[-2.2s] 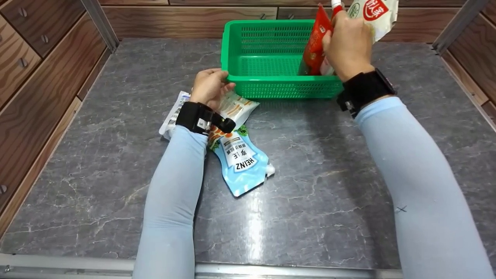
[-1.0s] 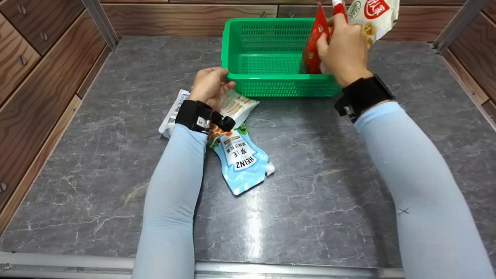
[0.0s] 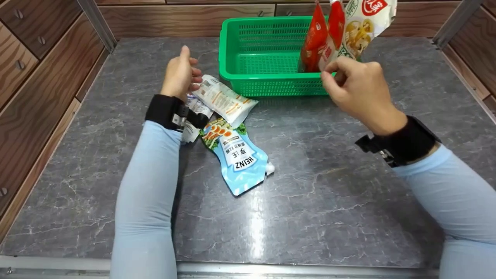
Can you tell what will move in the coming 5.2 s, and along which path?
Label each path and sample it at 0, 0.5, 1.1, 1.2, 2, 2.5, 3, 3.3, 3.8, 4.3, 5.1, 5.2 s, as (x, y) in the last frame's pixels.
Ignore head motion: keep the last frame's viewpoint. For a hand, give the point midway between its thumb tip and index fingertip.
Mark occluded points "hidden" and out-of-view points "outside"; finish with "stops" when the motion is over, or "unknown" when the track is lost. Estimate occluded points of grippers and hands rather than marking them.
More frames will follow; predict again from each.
salt pouch with orange band: (225, 100) (225, 100) (225, 100) (225, 100) (223, 101) (223, 99) (222, 97) (222, 99) (231, 110) (261, 113) (293, 120) (294, 121)
left hand: (202, 61) (198, 64) (204, 80) (207, 80) (218, 83) (218, 86) (214, 84) (213, 88) (218, 94) (242, 102) (271, 109) (270, 111)
right hand: (330, 81) (296, 104) (263, 107) (260, 108) (252, 108) (249, 110) (248, 111) (248, 114) (260, 120) (292, 111) (310, 109) (308, 111)

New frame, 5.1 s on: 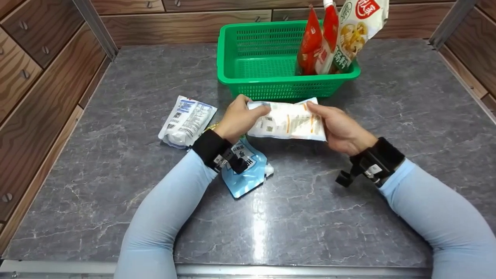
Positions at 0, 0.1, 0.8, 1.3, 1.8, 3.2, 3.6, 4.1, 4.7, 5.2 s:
salt pouch with orange band: (287, 121) (287, 122) (288, 121) (289, 125) (287, 126) (299, 100) (298, 108) (299, 113) (293, 106) (289, 107)
left hand: (268, 112) (267, 113) (274, 117) (281, 123) (283, 130) (290, 111) (292, 120) (297, 118) (294, 114) (292, 114)
right hand: (307, 111) (305, 113) (306, 111) (306, 112) (306, 112) (309, 107) (305, 111) (304, 116) (306, 111) (300, 122)

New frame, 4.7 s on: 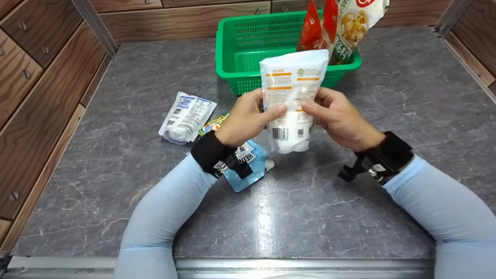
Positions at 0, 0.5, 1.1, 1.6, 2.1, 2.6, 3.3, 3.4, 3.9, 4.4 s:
salt pouch with orange band: (291, 99) (288, 100) (308, 98) (309, 98) (302, 96) (292, 85) (301, 84) (302, 85) (300, 91) (296, 99)
left hand: (292, 107) (290, 107) (286, 100) (300, 122) (291, 118) (287, 106) (294, 98) (294, 99) (291, 101) (295, 113)
right hand: (305, 104) (300, 115) (304, 108) (303, 107) (301, 106) (307, 103) (308, 97) (308, 97) (311, 98) (311, 100)

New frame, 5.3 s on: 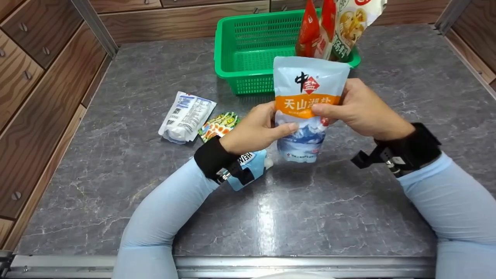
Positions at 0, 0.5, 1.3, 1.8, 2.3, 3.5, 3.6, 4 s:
salt pouch with orange band: (306, 109) (306, 119) (310, 124) (310, 122) (302, 119) (303, 112) (304, 111) (299, 104)
left hand: (306, 124) (309, 131) (313, 138) (312, 134) (278, 125) (227, 71) stops
right hand: (316, 105) (324, 100) (336, 99) (336, 97) (327, 95) (328, 89) (329, 89) (326, 81)

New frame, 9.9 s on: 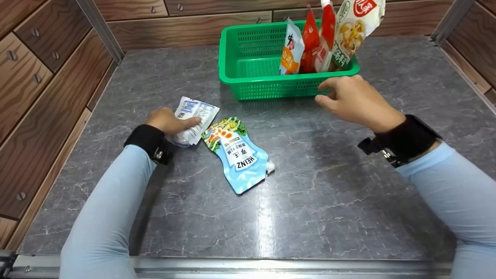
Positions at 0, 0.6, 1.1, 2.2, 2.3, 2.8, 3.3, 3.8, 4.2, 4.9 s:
white pouch with blue print: (192, 122) (193, 121) (191, 114) (247, 117) (252, 118) (285, 121) (291, 120) stops
left hand: (193, 122) (195, 123) (193, 119) (243, 122) (249, 124) (281, 129) (287, 126) (290, 123) stops
right hand: (320, 101) (312, 109) (297, 114) (287, 124) (286, 124) (293, 122) (300, 120) (301, 119) stops

